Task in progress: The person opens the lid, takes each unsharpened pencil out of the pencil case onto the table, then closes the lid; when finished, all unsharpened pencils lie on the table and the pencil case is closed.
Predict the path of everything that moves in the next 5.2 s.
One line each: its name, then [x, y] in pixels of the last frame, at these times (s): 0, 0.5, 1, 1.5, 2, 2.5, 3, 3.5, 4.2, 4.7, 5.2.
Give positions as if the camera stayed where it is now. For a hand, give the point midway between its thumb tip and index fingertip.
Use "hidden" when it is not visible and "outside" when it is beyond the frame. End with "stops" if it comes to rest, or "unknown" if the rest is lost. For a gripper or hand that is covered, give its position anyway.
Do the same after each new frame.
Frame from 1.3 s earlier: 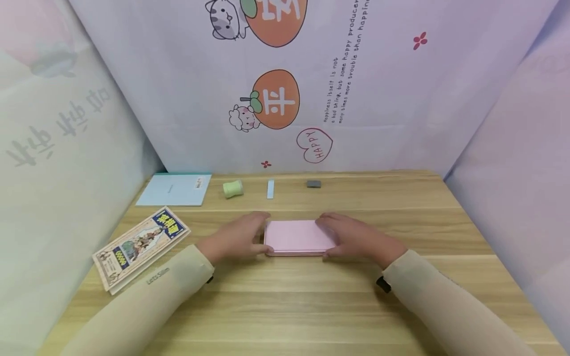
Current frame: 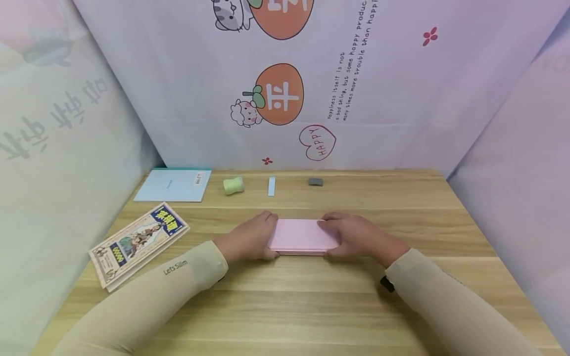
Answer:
red pencil: hidden hidden hidden hidden hidden hidden hidden hidden [280, 238] [283, 234] [338, 208]
right hand: [327, 238] [327, 237] [329, 229] [339, 197] [338, 202] [337, 209] [331, 235] [327, 238] [328, 242] [333, 238] [380, 213]

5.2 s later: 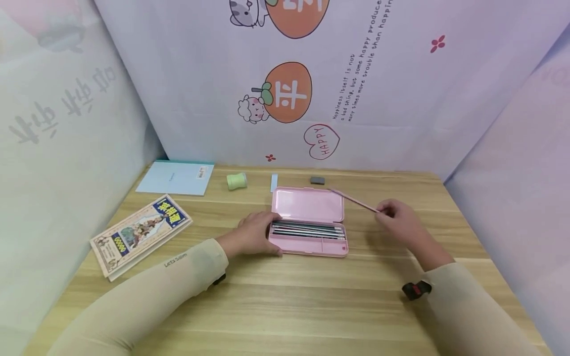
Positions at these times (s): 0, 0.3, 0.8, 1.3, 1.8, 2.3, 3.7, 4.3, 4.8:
red pencil: [359, 203] [385, 211] [390, 219] [388, 220] [379, 224] stops
green striped pencil: hidden hidden hidden hidden hidden [305, 230] [359, 206] [399, 216] [397, 217]
right hand: [382, 214] [406, 220] [410, 232] [401, 226] [344, 230] [331, 237] [380, 217] [415, 227] [409, 225]

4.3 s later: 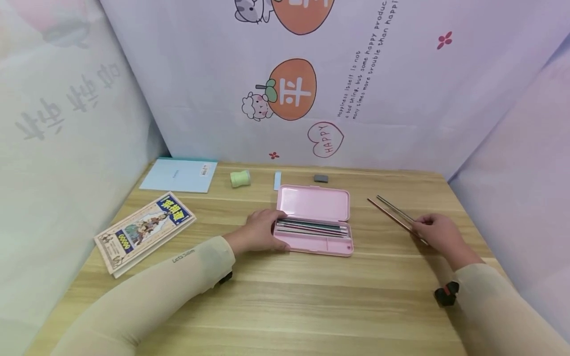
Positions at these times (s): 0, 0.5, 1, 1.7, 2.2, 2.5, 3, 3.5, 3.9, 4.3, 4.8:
dark blue pencil: hidden hidden hidden hidden hidden hidden hidden [303, 232] [305, 232] [310, 224] [359, 203]
right hand: [419, 225] [414, 224] [359, 225] [331, 233] [328, 236] [328, 237] [328, 237] [327, 237] [327, 237] [333, 229] [378, 212]

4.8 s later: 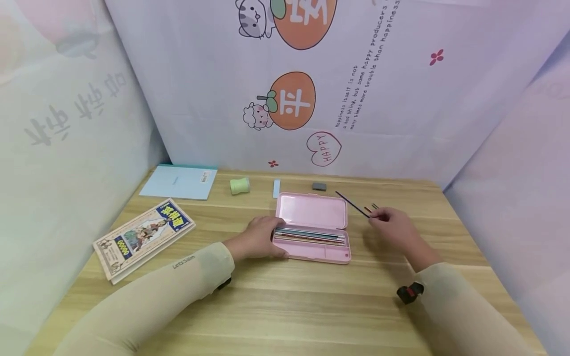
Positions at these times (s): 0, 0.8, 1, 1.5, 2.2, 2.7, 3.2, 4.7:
dark blue pencil: [357, 208] [400, 219] [399, 219] [397, 223] stops
right hand: [375, 219] [414, 228] [413, 228] [412, 230] [400, 220] [350, 229] [337, 241] [328, 246]

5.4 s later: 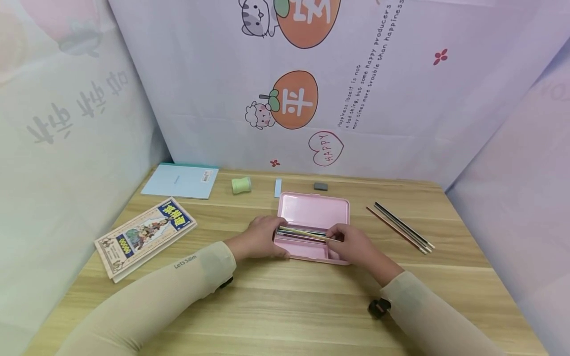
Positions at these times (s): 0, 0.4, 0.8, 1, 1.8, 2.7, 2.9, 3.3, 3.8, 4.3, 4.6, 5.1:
yellow pencil: [311, 234] [313, 228] [341, 215] [366, 213] [404, 218] [404, 221] stops
right hand: [333, 241] [338, 238] [365, 226] [380, 221] [422, 227] [422, 226] [413, 222] [365, 223] [338, 240] [334, 243] [332, 244] [328, 245]

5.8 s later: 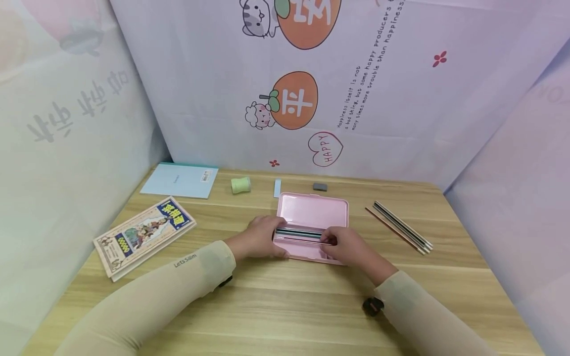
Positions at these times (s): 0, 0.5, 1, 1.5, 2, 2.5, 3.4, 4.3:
pink striped pencil: [306, 238] [308, 237] [326, 225] [387, 208] [404, 219] stops
right hand: [327, 246] [329, 245] [348, 234] [403, 218] [419, 228] [417, 228] [348, 230] [332, 243]

